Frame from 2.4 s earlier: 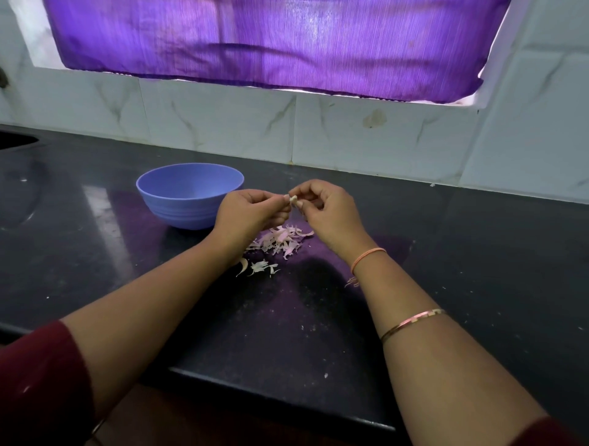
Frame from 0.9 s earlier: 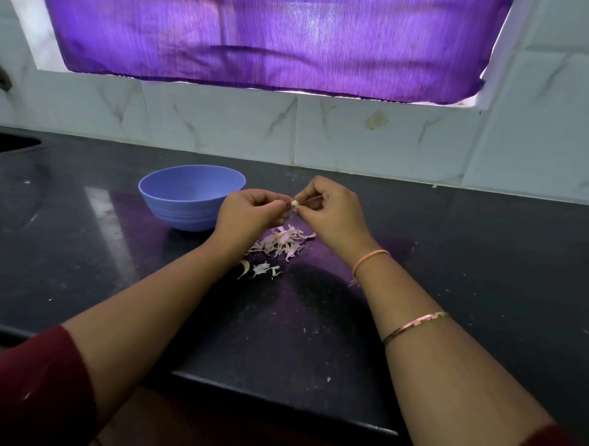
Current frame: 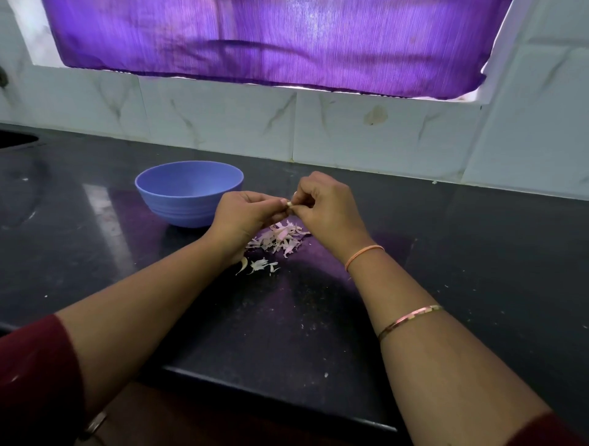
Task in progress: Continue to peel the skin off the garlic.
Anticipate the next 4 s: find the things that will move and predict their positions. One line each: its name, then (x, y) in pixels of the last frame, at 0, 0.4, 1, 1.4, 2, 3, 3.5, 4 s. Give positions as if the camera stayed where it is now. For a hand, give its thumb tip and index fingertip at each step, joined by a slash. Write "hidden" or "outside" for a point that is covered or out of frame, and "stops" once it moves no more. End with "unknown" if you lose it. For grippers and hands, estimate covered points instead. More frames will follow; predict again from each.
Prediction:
plump garlic clove: (289, 205) (290, 198) (300, 190) (292, 199) (293, 203) (299, 196) (306, 196) hidden
left hand: (285, 203)/(289, 204) (282, 196)/(287, 201) (267, 195)/(271, 205) (285, 201)/(282, 200) (289, 199)/(290, 200) (285, 190)/(278, 209) (283, 202)/(277, 200) (277, 198)/(279, 188)
right hand: (294, 206)/(298, 207) (287, 202)/(296, 200) (305, 185)/(311, 183) (293, 203)/(293, 198) (292, 207)/(292, 202) (298, 199)/(298, 195) (307, 193)/(300, 189) (316, 195)/(309, 199)

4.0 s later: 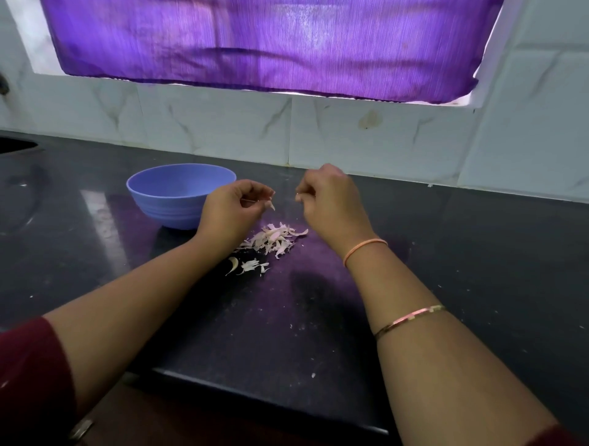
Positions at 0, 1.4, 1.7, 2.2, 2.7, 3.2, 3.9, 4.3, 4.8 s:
plump garlic clove: hidden (290, 210) (287, 210) (282, 208) (280, 207) (290, 213) (293, 203) (295, 195) (288, 205)
left hand: (269, 200)/(271, 190) (285, 207)/(285, 206) (284, 207)/(283, 207) (279, 201)/(280, 205) (278, 203)/(279, 208) (280, 214)/(282, 220) (272, 209)/(276, 214) (273, 199)/(269, 213) (280, 205)/(286, 202)
right hand: (307, 197)/(300, 200) (294, 207)/(293, 211) (294, 205)/(291, 210) (290, 206)/(284, 205) (287, 207)/(279, 187) (294, 196)/(293, 194) (290, 210)/(290, 200) (287, 201)/(295, 191) (284, 210)/(290, 205)

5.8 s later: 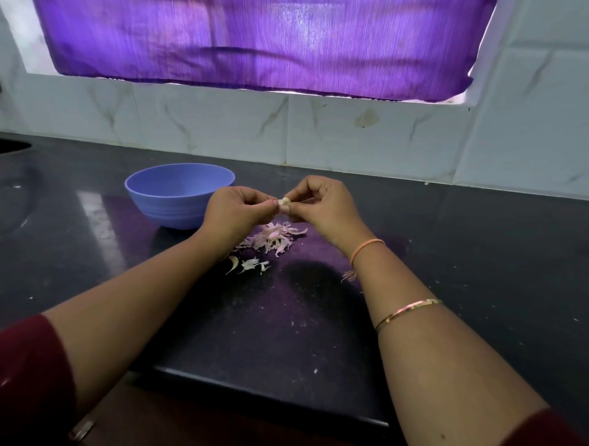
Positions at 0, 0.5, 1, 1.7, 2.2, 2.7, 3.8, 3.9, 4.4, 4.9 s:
plump garlic clove: (284, 202) (303, 190) (286, 202) (288, 202) (285, 207) (290, 204) (287, 203) (287, 202) (284, 200) (291, 198)
right hand: (282, 210)/(289, 205) (302, 194)/(304, 181) (284, 204)/(284, 198) (293, 201)/(288, 198) (289, 209)/(282, 206) (284, 215)/(283, 200) (282, 210)/(284, 197) (282, 209)/(284, 197) (284, 206)/(280, 192) (286, 208)/(286, 197)

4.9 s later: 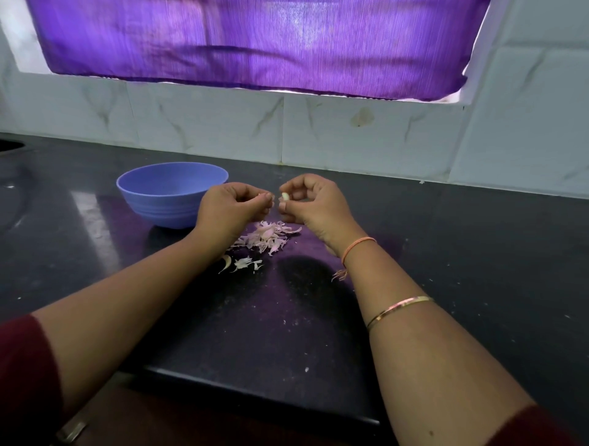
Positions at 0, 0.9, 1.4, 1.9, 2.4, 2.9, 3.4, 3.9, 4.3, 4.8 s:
plump garlic clove: (285, 197) (284, 200) (282, 203) (275, 198) (275, 200) (276, 203) (279, 199) (275, 200) (274, 201) (278, 196)
right hand: (280, 207)/(280, 195) (293, 195)/(284, 199) (285, 198)/(283, 200) (275, 207)/(276, 192) (276, 206)/(275, 200) (277, 211)/(277, 204) (279, 201)/(277, 195) (275, 206)/(277, 203) (274, 208)/(273, 190) (286, 199)/(279, 183)

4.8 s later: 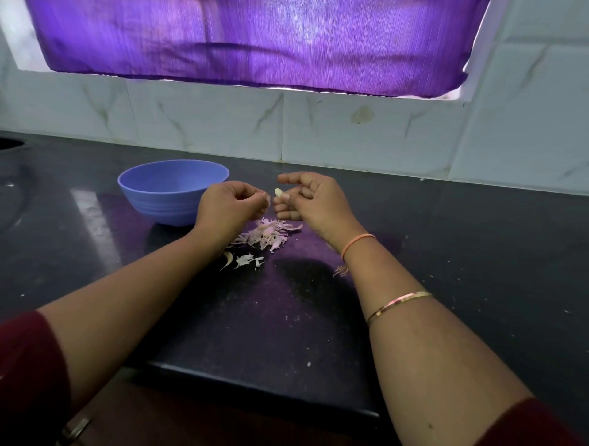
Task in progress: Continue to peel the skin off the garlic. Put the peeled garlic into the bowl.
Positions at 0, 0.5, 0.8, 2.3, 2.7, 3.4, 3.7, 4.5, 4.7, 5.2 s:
plump garlic clove: (279, 193) (280, 192) (280, 195) (225, 162) hidden hidden hidden hidden hidden hidden
left hand: (263, 192)/(267, 198) (273, 192)/(279, 190) (273, 194)/(275, 194) (259, 205)/(264, 206) (256, 204)/(256, 199) (266, 217)/(271, 207) (266, 216)/(272, 204) (270, 198)/(273, 195) (267, 196)/(276, 193) (252, 201)/(269, 192)
right hand: (287, 196)/(280, 181) (283, 198)/(277, 184) (284, 200)/(277, 191) (230, 157)/(224, 157) (234, 162)/(218, 162) (282, 231)/(272, 221) (294, 218)/(279, 215) (287, 206)/(280, 206) (288, 201)/(284, 205) (280, 209)/(275, 198)

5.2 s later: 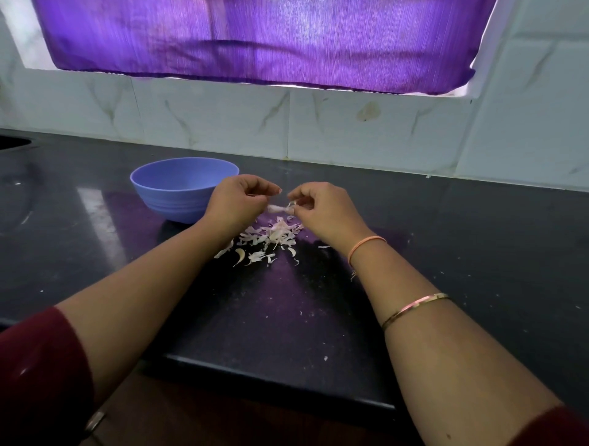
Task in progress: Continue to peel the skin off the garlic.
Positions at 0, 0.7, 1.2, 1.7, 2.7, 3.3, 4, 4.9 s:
thin curved garlic clove: (241, 256) (241, 256) (241, 256) (270, 238) (320, 208) (301, 212) (278, 181) (290, 189)
left hand: (263, 199)/(279, 189) (257, 194)/(278, 186) (264, 179)/(281, 185) (259, 165)/(283, 188) (284, 215)/(289, 193) (275, 193)/(285, 186) (267, 182)/(276, 177) (278, 185)/(286, 182)
right hand: (290, 207)/(285, 195) (297, 203)/(285, 200) (257, 225)/(264, 223) (251, 232)/(254, 235) (315, 196)/(312, 201) (302, 209)/(302, 211) (285, 179)/(290, 188) (294, 182)/(291, 188)

